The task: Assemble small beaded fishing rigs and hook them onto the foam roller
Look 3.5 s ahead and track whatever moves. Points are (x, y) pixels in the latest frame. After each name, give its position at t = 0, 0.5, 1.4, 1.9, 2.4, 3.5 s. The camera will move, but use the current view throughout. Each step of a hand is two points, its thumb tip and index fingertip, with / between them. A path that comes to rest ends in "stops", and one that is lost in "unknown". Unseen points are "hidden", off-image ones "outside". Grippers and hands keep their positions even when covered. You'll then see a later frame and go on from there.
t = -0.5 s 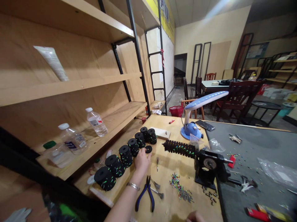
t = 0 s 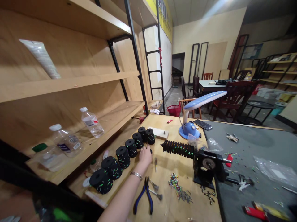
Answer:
black foam disc spool: (150, 150) (167, 198) outside outside outside outside
left hand: (153, 154)/(150, 147) (166, 182)/(165, 187) outside outside stops

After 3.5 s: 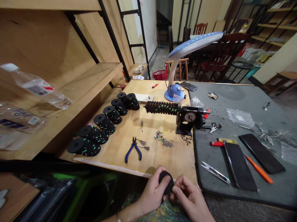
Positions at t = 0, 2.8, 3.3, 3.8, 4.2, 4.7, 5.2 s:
black foam disc spool: (167, 183) (135, 115) stops
right hand: (174, 185)/(176, 193) (184, 165)/(179, 157) (185, 168)/(174, 173) (198, 164)/(188, 171) (188, 172)/(182, 180) (189, 157)/(182, 159) (206, 151)/(202, 149)

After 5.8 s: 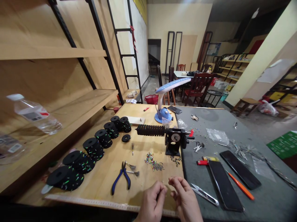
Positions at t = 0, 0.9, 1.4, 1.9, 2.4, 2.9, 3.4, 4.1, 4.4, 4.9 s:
thin wire bundle with orange beads: (133, 148) (133, 148) (129, 142) (140, 175) (151, 189) (152, 192) (152, 194) stops
left hand: (166, 188)/(166, 198) (135, 163)/(136, 165) (134, 146)/(132, 143) (143, 174)/(141, 174) (156, 189)/(151, 193) (158, 192)/(151, 198) (160, 193)/(157, 197) (156, 190)/(153, 195) stops

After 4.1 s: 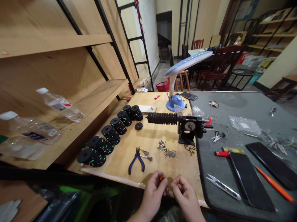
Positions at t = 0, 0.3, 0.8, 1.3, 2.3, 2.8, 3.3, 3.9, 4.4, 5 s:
thin wire bundle with orange beads: (162, 178) (162, 178) (163, 179) (165, 182) (162, 179) (157, 165) (152, 165) (158, 169) (153, 155) (149, 143)
left hand: (169, 177)/(166, 181) (168, 177)/(166, 181) (169, 178)/(166, 182) (171, 181)/(169, 184) (170, 179)/(170, 180) (163, 162)/(164, 164) (160, 162)/(163, 163) (169, 165)/(168, 172) (161, 170)/(163, 176) (145, 146)/(150, 140)
right hand: (171, 181)/(173, 189) (170, 182)/(173, 190) (171, 181)/(172, 189) (172, 179)/(171, 182) (172, 181)/(171, 183) unknown

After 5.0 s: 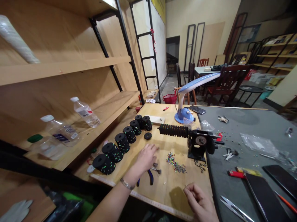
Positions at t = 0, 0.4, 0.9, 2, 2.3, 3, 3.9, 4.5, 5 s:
thin wire bundle with orange beads: (159, 155) (156, 148) stops
wire bundle with gray beads: (158, 171) (161, 172) (173, 190) (173, 193) (170, 192) (170, 190) (170, 191) (170, 190) (172, 191)
left hand: (154, 157)/(159, 151) (157, 171)/(161, 174) (179, 191)/(173, 196) (181, 195)/(178, 196) (179, 193)/(175, 198) (178, 193)/(175, 197) (179, 193)/(175, 197) (178, 192)/(174, 196) (180, 192)/(176, 198)
right hand: (186, 189)/(185, 196) (184, 189)/(184, 196) (182, 191)/(182, 200) (182, 193)/(182, 200) (181, 196)/(183, 207) (178, 197)/(182, 208) (179, 194)/(182, 207) (177, 197)/(181, 207) (181, 192)/(183, 203)

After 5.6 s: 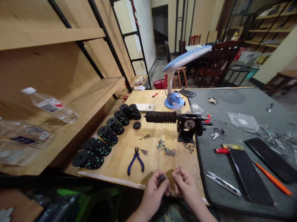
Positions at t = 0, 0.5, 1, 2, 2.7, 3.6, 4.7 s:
wire bundle with gray beads: (162, 178) (161, 180) (159, 178) (154, 170) (159, 174) hidden hidden
left hand: (170, 178)/(167, 182) (169, 181)/(167, 183) (167, 177)/(167, 179) (160, 168)/(163, 170) (168, 172)/(168, 177) (161, 163)/(160, 159) (165, 151)/(166, 152)
right hand: (172, 171)/(174, 178) (173, 172)/(175, 179) (168, 176)/(168, 179) (174, 174)/(175, 180) (171, 175)/(168, 162) (179, 169)/(180, 175) (187, 177)/(186, 182)

